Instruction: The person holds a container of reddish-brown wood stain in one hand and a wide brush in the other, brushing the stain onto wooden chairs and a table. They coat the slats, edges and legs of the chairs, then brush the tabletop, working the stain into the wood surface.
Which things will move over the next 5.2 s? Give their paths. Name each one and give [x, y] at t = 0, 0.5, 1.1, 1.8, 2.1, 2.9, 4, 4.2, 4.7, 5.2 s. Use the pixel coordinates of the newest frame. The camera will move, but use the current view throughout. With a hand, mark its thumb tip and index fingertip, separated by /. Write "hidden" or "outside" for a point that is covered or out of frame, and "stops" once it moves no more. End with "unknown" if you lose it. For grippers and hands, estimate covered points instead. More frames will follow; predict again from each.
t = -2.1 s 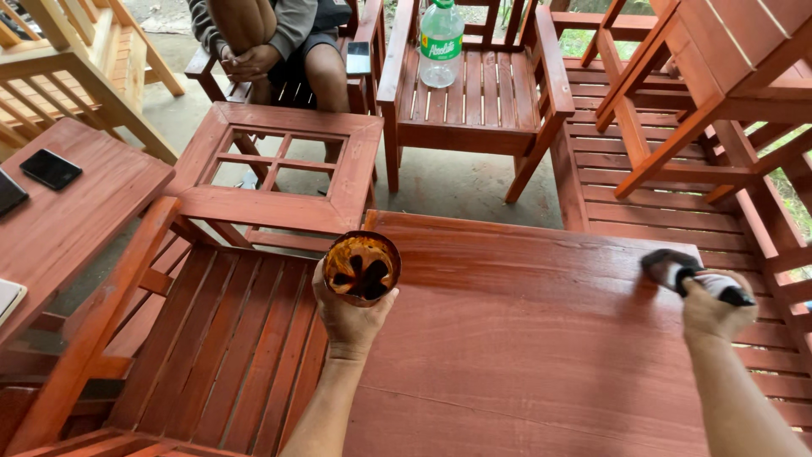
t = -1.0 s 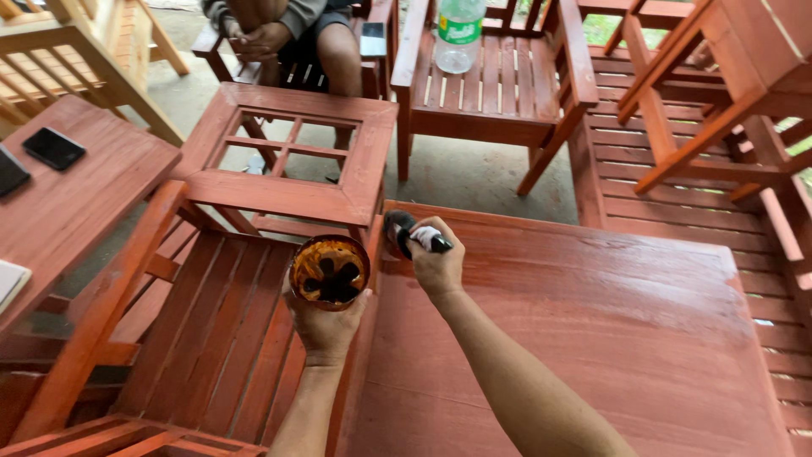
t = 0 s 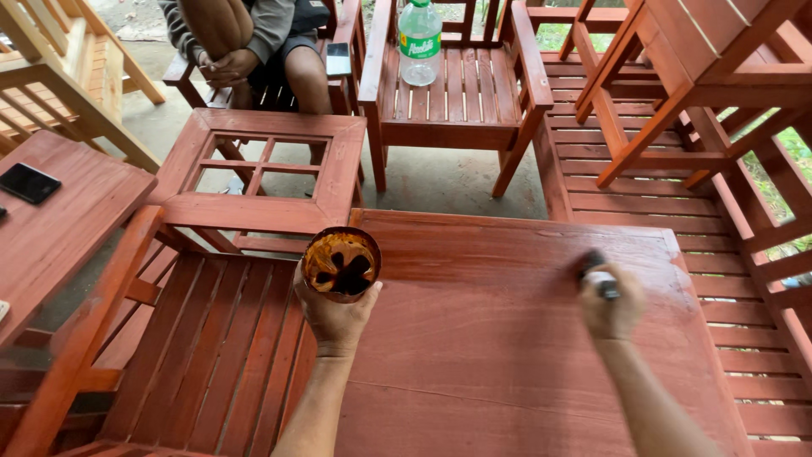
cut plastic cup of wood stain: [341, 264] [283, 284] [311, 270] [388, 255] [390, 257] [379, 257] [308, 283] [345, 270] [363, 261] [324, 274]
wide paintbrush with black and white handle: [598, 275] [366, 278] [480, 298] [619, 297] [644, 288] [639, 258] [452, 234] [552, 240] [662, 258] [492, 233]
left hand: [377, 283]/[306, 260] [326, 296]/[248, 284] [351, 286]/[277, 268] [419, 280]/[356, 246] [422, 281]/[358, 247] [412, 280]/[349, 248] [348, 298]/[273, 281] [381, 289]/[311, 264] [398, 283]/[333, 253] [363, 289]/[292, 271]
right hand: [596, 278]/[595, 274] [369, 296]/[363, 289] [484, 310]/[478, 303] [621, 315]/[617, 306] [635, 303]/[632, 293] [626, 270]/[623, 260] [453, 240]/[453, 233] [552, 248]/[551, 240] [659, 258]/[657, 257] [495, 243]/[490, 233]

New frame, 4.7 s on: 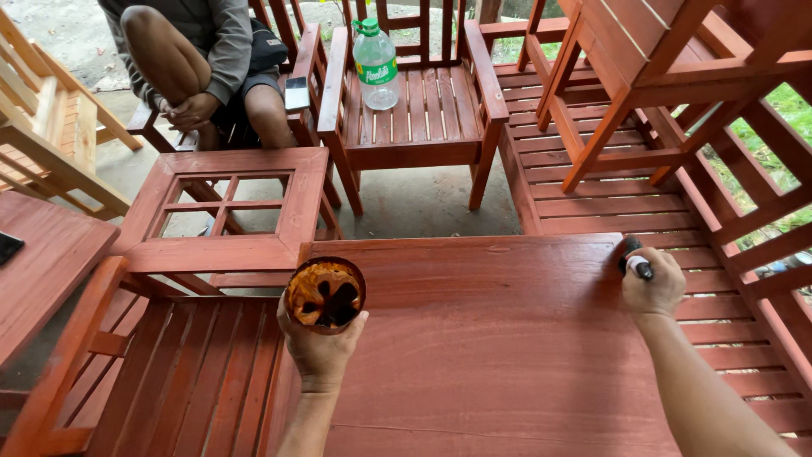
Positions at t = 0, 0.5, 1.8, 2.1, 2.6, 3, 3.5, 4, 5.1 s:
cut plastic cup of wood stain: [325, 294] [286, 311] [306, 300] [297, 306] [259, 331] [262, 324] [312, 304] [311, 302] [246, 326]
wide paintbrush with black and white handle: [636, 259] [458, 251] [597, 269] [596, 274] [340, 298] [396, 298] [592, 287] [652, 276] [432, 273]
left hand: [363, 312]/[291, 289] [329, 323]/[252, 312] [345, 316]/[267, 301] [338, 322]/[258, 308] [306, 338]/[221, 337] [309, 332]/[223, 329] [353, 321]/[274, 305] [353, 318]/[270, 304] [297, 336]/[205, 330]
right hand: [633, 259]/[630, 258] [463, 261]/[456, 251] [595, 275]/[600, 272] [592, 277]/[592, 276] [343, 312]/[339, 305] [398, 301]/[403, 295] [591, 287]/[604, 284] [642, 274]/[648, 272] [433, 273]/[438, 268]

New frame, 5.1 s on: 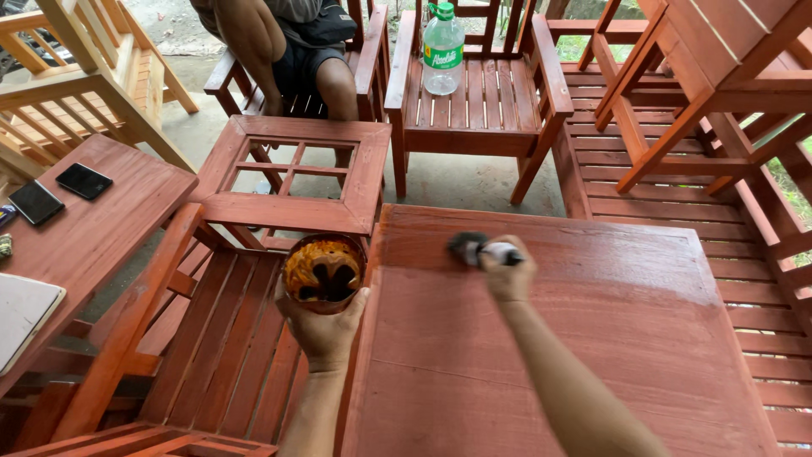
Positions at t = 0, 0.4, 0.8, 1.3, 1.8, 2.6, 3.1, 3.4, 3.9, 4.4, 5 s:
cut plastic cup of wood stain: [322, 273] [348, 262] [321, 271] [337, 267] [443, 287] [463, 326] [465, 302] [430, 305] [347, 302] [372, 293] [377, 283]
wide paintbrush with black and white handle: [483, 251] [616, 264] [422, 262] [464, 279] [620, 294] [489, 318] [490, 319] [508, 288] [440, 275] [515, 281] [716, 326]
left hand: [365, 289]/[288, 271] [385, 279]/[312, 259] [361, 287]/[287, 270] [377, 285]/[304, 266] [469, 314]/[416, 274] [466, 347]/[447, 296] [474, 334]/[445, 283] [441, 329]/[403, 282] [369, 326]/[312, 293] [392, 319]/[337, 284] [398, 309]/[345, 271]
right hand: [484, 252]/[491, 247] [608, 261]/[611, 261] [417, 265]/[423, 261] [465, 281]/[472, 278] [610, 298]/[619, 294] [484, 322]/[487, 308] [503, 337]/[492, 330] [526, 289]/[528, 281] [441, 273]/[450, 267] [516, 286]/[524, 282] [710, 320]/[723, 325]

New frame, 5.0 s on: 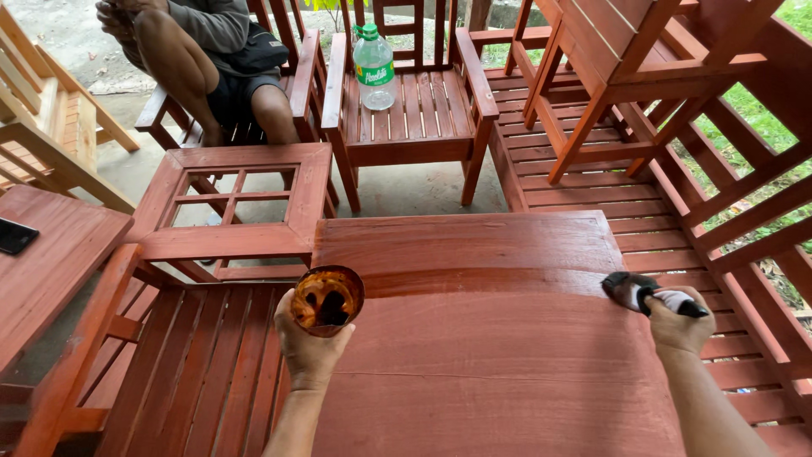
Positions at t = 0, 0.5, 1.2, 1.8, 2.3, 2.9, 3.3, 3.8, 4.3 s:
cut plastic cup of wood stain: [326, 300] [313, 295] [260, 322] [306, 295] [311, 289] [276, 305] [267, 308] [306, 286] [318, 281]
wide paintbrush with black and white handle: [650, 296] [555, 303] [330, 322] [508, 327] [638, 317] [407, 305] [336, 299] [493, 279] [658, 281]
left hand: [351, 323]/[291, 292] [341, 316]/[277, 291] [293, 336]/[220, 325] [335, 312]/[268, 291] [340, 308]/[274, 284] [307, 318]/[237, 305] [299, 323]/[226, 311] [335, 305]/[269, 282] [346, 302]/[280, 277]
right hand: [644, 291]/[654, 294] [552, 308]/[553, 302] [333, 334]/[329, 333] [512, 345]/[505, 337] [633, 323]/[633, 320] [408, 316]/[406, 310] [331, 308]/[334, 303] [490, 283]/[498, 276] [643, 278]/[652, 278]

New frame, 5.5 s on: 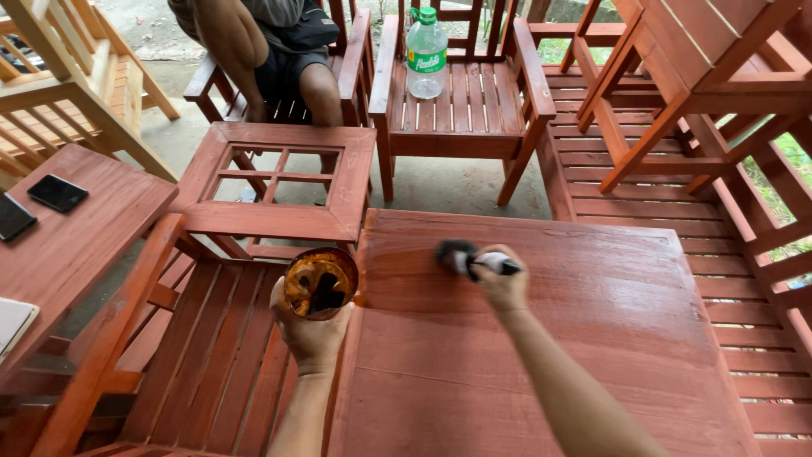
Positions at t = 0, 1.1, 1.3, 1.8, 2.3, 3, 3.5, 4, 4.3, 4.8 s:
cut plastic cup of wood stain: [320, 283] [333, 274] [330, 274] [342, 266] [344, 268] [301, 291] [314, 279] [354, 265] [350, 263] [316, 281]
wide paintbrush with black and white handle: [475, 260] [432, 254] [383, 255] [563, 244] [667, 245] [377, 229] [481, 243] [691, 277] [663, 272] [405, 258]
left hand: [349, 299]/[284, 280] [361, 291]/[299, 267] [358, 289]/[296, 269] [370, 285]/[309, 259] [371, 285]/[309, 261] [333, 303]/[266, 290] [346, 294]/[279, 277] [380, 285]/[319, 256] [378, 284]/[314, 256] [348, 296]/[277, 279]
right hand: [474, 265]/[480, 258] [429, 267]/[426, 259] [382, 264]/[379, 259] [560, 246]/[566, 240] [661, 243]/[662, 241] [375, 246]/[371, 232] [479, 248]/[486, 242] [683, 274]/[692, 275] [656, 269]/[657, 266] [405, 271]/[401, 264]

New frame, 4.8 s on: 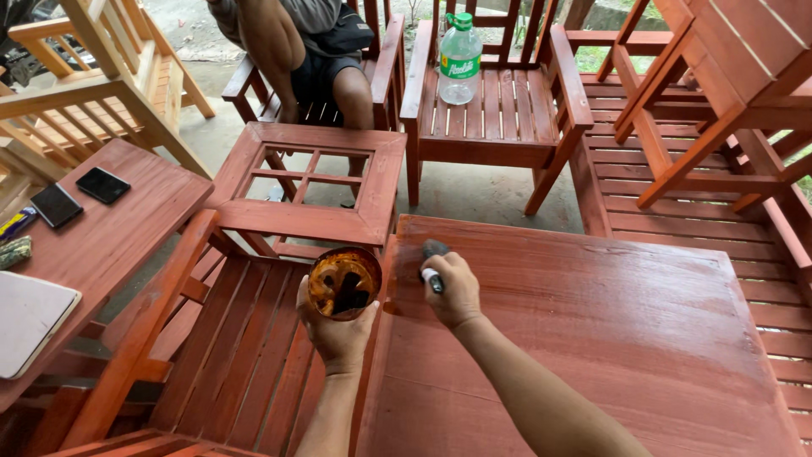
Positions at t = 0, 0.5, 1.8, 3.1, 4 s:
cut plastic cup of wood stain: [344, 283] [346, 281] [384, 267] [387, 279] [462, 294]
wide paintbrush with black and white handle: [433, 265] [423, 273] [587, 321] [527, 311] [713, 334]
left hand: [374, 300]/[306, 279] [378, 296]/[309, 275] [411, 290]/[346, 259] [416, 302]/[346, 271] [484, 322]/[424, 281]
right hand: [432, 278]/[429, 271] [420, 276]/[425, 270] [584, 327]/[582, 319] [525, 314]/[531, 310] [699, 333]/[708, 327]

